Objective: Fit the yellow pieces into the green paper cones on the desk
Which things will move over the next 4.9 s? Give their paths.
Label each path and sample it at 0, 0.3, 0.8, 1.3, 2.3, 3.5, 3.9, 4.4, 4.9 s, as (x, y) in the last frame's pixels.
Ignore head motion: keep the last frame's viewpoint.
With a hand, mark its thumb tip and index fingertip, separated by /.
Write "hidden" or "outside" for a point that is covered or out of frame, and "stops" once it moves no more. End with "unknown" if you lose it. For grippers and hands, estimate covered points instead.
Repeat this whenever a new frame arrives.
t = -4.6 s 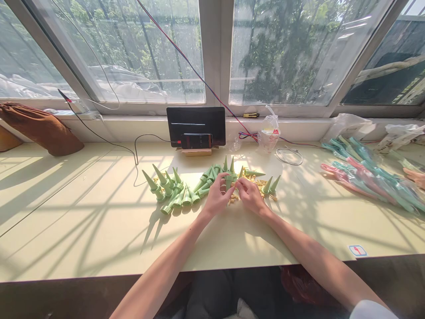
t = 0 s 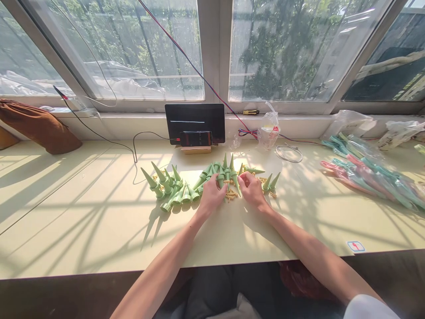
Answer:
green paper cone: (236, 183) (233, 180) (229, 186) (231, 179) (189, 168) (192, 172) stops
left hand: (227, 184)/(222, 175) (229, 185)/(225, 175) (231, 180)/(228, 176) (232, 183)/(232, 177) (193, 170)/(193, 173) (212, 185)/(214, 188) (214, 186)/(214, 191) (216, 184)/(216, 187) (221, 175)/(218, 178)
right hand: (238, 177)/(240, 183) (237, 179)/(237, 182) (233, 184)/(230, 179) (234, 181)/(232, 180) (233, 182)/(231, 184) (234, 179)/(239, 193) (234, 179)/(237, 193) (233, 179)/(237, 192) (232, 181)/(231, 183)

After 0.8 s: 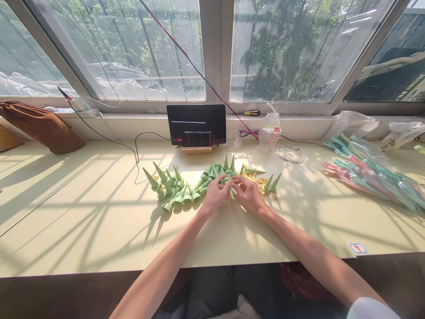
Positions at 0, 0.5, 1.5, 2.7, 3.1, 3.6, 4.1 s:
green paper cone: (230, 186) (232, 179) (190, 168) (193, 172) stops
left hand: (232, 180)/(229, 176) (232, 184)/(233, 177) (194, 170)/(194, 174) (213, 186)/(215, 188) (215, 187)/(215, 191) (217, 184)/(217, 188) (222, 175)/(219, 178)
right hand: (234, 184)/(231, 180) (235, 181)/(233, 181) (234, 182)/(232, 184) (235, 180)/(240, 194) (235, 180)/(237, 193) (234, 180)/(238, 193) (233, 181)/(232, 184)

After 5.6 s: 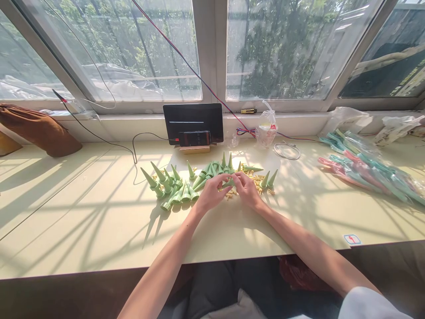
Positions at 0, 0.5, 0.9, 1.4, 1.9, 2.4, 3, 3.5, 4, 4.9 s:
left hand: (231, 186)/(232, 178) (227, 177)/(227, 173) (223, 174)/(220, 172) (226, 178)/(222, 178) (226, 182)/(224, 180) (226, 182)/(224, 180) (227, 182)/(225, 180) (224, 179)/(222, 178) (220, 175)/(218, 173) (222, 177)/(222, 173)
right hand: (234, 176)/(232, 180) (235, 175)/(231, 177) (232, 179)/(232, 181) (234, 181)/(232, 182) (232, 188)/(226, 188) (230, 188)/(225, 189) (231, 188)/(227, 192) (229, 188)/(227, 192) (227, 188)/(227, 191) (228, 185)/(230, 188)

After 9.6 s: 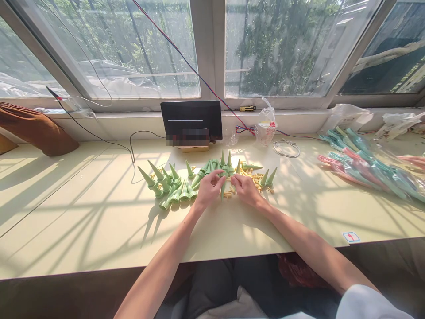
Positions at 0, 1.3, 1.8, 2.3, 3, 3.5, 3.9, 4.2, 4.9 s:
right hand: (232, 177)/(235, 187) (230, 176)/(237, 186) (230, 178)/(229, 177) (228, 181)/(227, 184) (229, 179)/(234, 189) (228, 180)/(229, 177) (228, 181)/(227, 180) (229, 182)/(227, 183) (228, 179)/(232, 188)

